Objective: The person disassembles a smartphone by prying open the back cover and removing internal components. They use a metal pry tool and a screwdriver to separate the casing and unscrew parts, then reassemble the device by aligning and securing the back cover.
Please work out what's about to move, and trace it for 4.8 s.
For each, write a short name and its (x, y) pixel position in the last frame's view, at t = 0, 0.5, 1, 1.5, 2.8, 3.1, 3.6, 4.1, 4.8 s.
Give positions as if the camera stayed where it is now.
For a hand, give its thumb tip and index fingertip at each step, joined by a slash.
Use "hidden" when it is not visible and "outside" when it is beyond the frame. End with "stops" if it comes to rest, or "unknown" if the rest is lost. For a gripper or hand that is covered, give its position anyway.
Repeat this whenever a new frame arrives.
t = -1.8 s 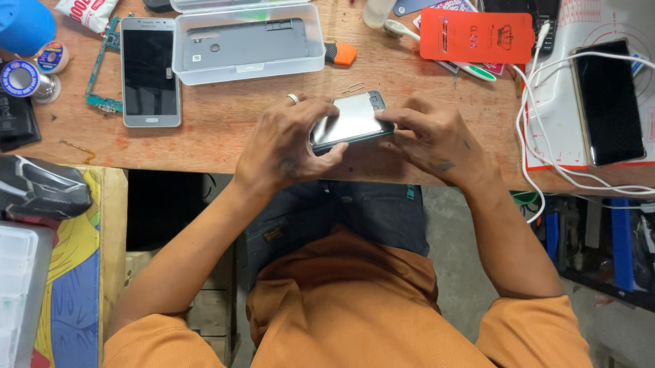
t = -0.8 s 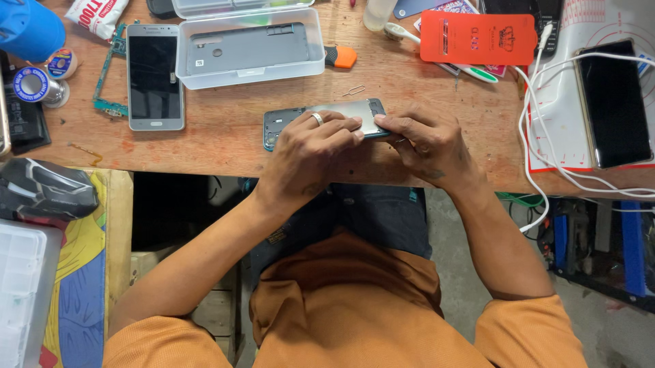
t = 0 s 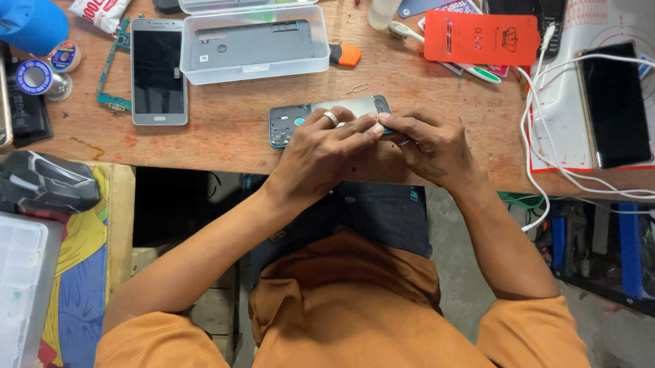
opened smartphone without back cover: (330, 120) (329, 121) (331, 117) (329, 119) (346, 136) (342, 114) (331, 123) (318, 115) (318, 115)
clear hinged plastic box holding a grey back cover: (255, 43) (255, 43) (255, 43) (255, 43) (255, 43) (255, 43) (255, 43) (255, 43) (242, 28)
thin metal tweezers: (402, 143) (405, 152) (406, 149) (406, 146) (437, 93) (444, 95) (454, 98) stops
left hand: (354, 155)/(378, 126) (356, 147)/(348, 140) (347, 156)/(337, 125) (335, 149)/(336, 133) (312, 125)/(320, 125) (340, 156)/(314, 95) (326, 158)/(310, 95) (279, 80)/(271, 51) (256, 71)/(268, 64)
right hand: (393, 134)/(382, 116) (391, 142)/(382, 126) (369, 157)/(381, 153) (344, 176)/(349, 167) (432, 97)/(434, 89) (420, 89)/(424, 74) (318, 58)/(321, 45) (313, 71)/(310, 50) (329, 56)/(329, 32)

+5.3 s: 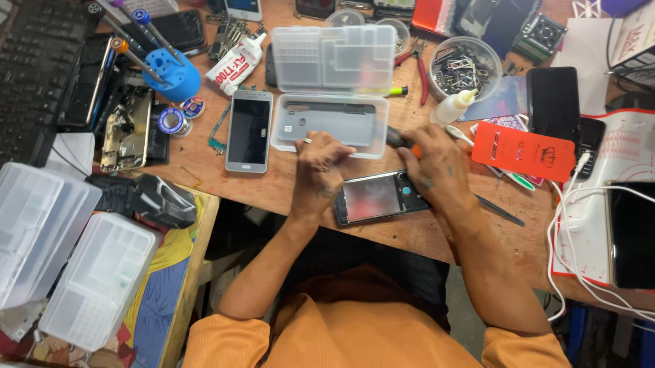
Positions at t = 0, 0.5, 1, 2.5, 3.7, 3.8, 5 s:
clear hinged plastic box holding a grey back cover: (331, 110) (364, 138) (280, 92) (341, 111) (336, 108) stops
black and orange pen-shaped tester: (401, 141) (432, 155) (411, 133) (410, 143) (410, 143) (410, 143) (416, 124)
red screen protector card: (523, 152) (523, 152) (523, 152) (501, 133) (537, 96) stops
left hand: (334, 160)/(350, 152) (366, 186)/(387, 179) (306, 141)/(318, 137) (355, 153)/(365, 152) (354, 149)/(354, 140) (354, 151)/(352, 142) (346, 149)/(349, 149)
right hand: (402, 153)/(406, 137) (411, 152)/(424, 141) (419, 153)/(427, 138) (515, 135)/(516, 125) (496, 131)/(500, 123) (498, 130)/(503, 119) (432, 150)/(440, 140)

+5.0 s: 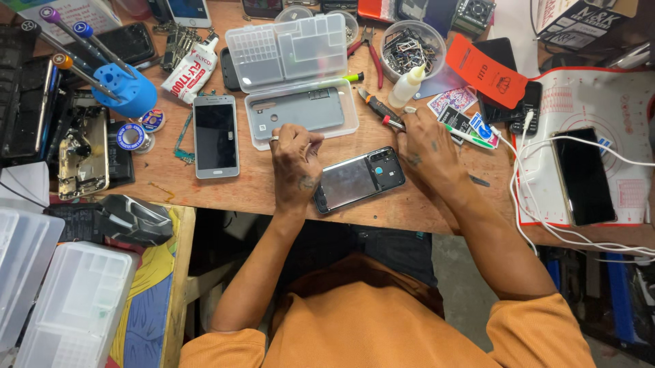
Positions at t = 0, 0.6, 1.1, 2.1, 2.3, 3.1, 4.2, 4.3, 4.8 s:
red-handled precision screwdriver: (394, 124) (394, 118) (398, 119) (392, 140) (388, 142) (382, 139) (386, 133) (387, 132) (384, 138)
left hand: (318, 141)/(320, 140) (335, 144)/(325, 125) (356, 176)/(348, 151) (373, 194)/(355, 151) (372, 194)/(356, 152) (376, 195)/(352, 152) (376, 193)/(352, 152) (375, 194)/(352, 151) (365, 196)/(355, 151)
right hand: (400, 133)/(406, 122) (392, 125)/(398, 108) (394, 124)/(399, 113) (379, 143)/(399, 118) (374, 147)/(387, 121) (367, 145)/(373, 117) (378, 142)/(383, 115) (379, 145)/(385, 116) (373, 148)/(380, 119)

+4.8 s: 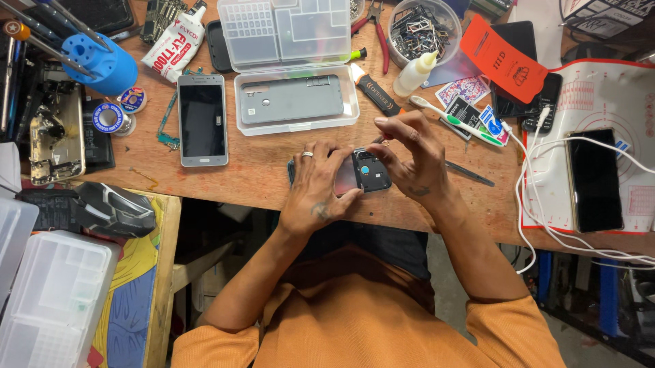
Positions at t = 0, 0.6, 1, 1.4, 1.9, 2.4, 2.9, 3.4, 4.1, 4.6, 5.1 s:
red-handled precision screwdriver: (383, 138) (383, 137) (382, 138) (381, 138) (377, 138) (388, 136) (396, 133) stops
left hand: (359, 197)/(350, 148) (356, 196)/(349, 147) (356, 196)/(359, 148) (351, 200)/(356, 147) (359, 196)/(355, 148) (366, 186)/(355, 151) (369, 162)/(366, 146) (368, 162)/(364, 146) (368, 163)/(363, 146) (368, 163)/(365, 147) (367, 159)/(364, 151)
right hand: (370, 148)/(379, 118) (373, 143)/(378, 118) (375, 143)/(378, 119) (375, 139)/(382, 114) (373, 145)/(379, 115) (371, 148)/(387, 117) (382, 141)/(401, 110) (379, 144)/(395, 115) stops

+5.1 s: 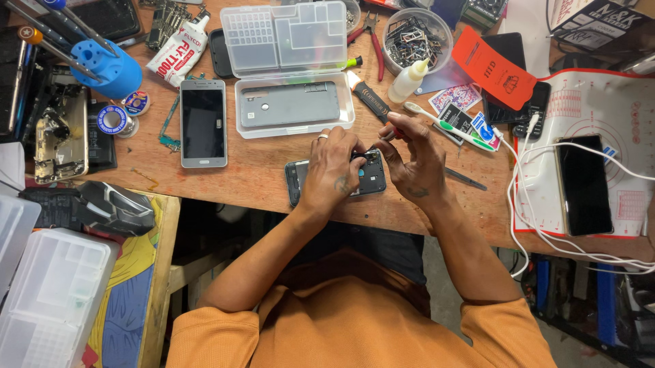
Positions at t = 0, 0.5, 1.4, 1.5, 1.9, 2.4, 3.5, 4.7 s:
red-handled precision screwdriver: (390, 135) (389, 136) (379, 144) (377, 145) (376, 147) (373, 148) (409, 129) (411, 126)
left hand: (363, 159)/(360, 151) (363, 161)/(359, 149) (360, 162)/(358, 147) (360, 162)/(358, 147) (360, 163)/(358, 146) (359, 164)/(358, 144) (361, 142)/(363, 125) (324, 94)/(322, 98)
right hand: (376, 145)/(391, 115) (373, 147)/(388, 118) (372, 152)/(379, 127) (372, 153)/(376, 130) (372, 155)/(375, 131) (370, 156)/(371, 133) (398, 137)/(413, 108) (402, 132)/(420, 103)

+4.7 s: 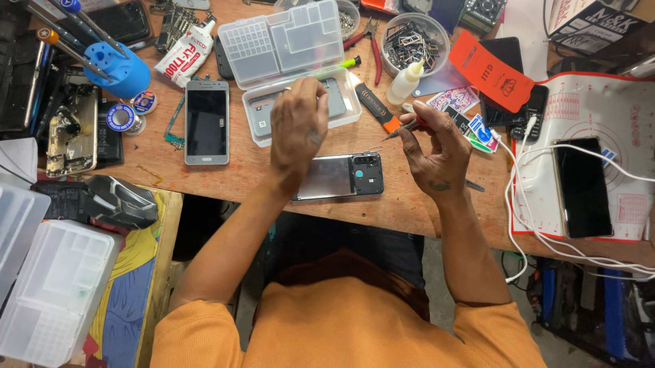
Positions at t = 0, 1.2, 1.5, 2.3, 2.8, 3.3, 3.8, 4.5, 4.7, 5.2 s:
red-handled precision screwdriver: (408, 126) (395, 138) (393, 138) (393, 141) (392, 137) (393, 142) (392, 140) (393, 139) (394, 137) (401, 136)
left hand: (324, 95)/(322, 99) (383, 187)/(369, 149) (383, 187)/(367, 150) (384, 186)/(368, 147) (382, 186)/(367, 146) (384, 186)/(367, 147) (384, 179)/(367, 146) (392, 169)/(377, 148) stops
right hand: (400, 131)/(417, 103) (387, 141)/(394, 117) (387, 141)/(393, 117) (387, 142)/(390, 122) (390, 144)/(395, 119) (386, 142)/(392, 124) (389, 140)/(394, 119) (385, 143)/(393, 120) (387, 142)/(396, 119) (390, 142)/(402, 117)

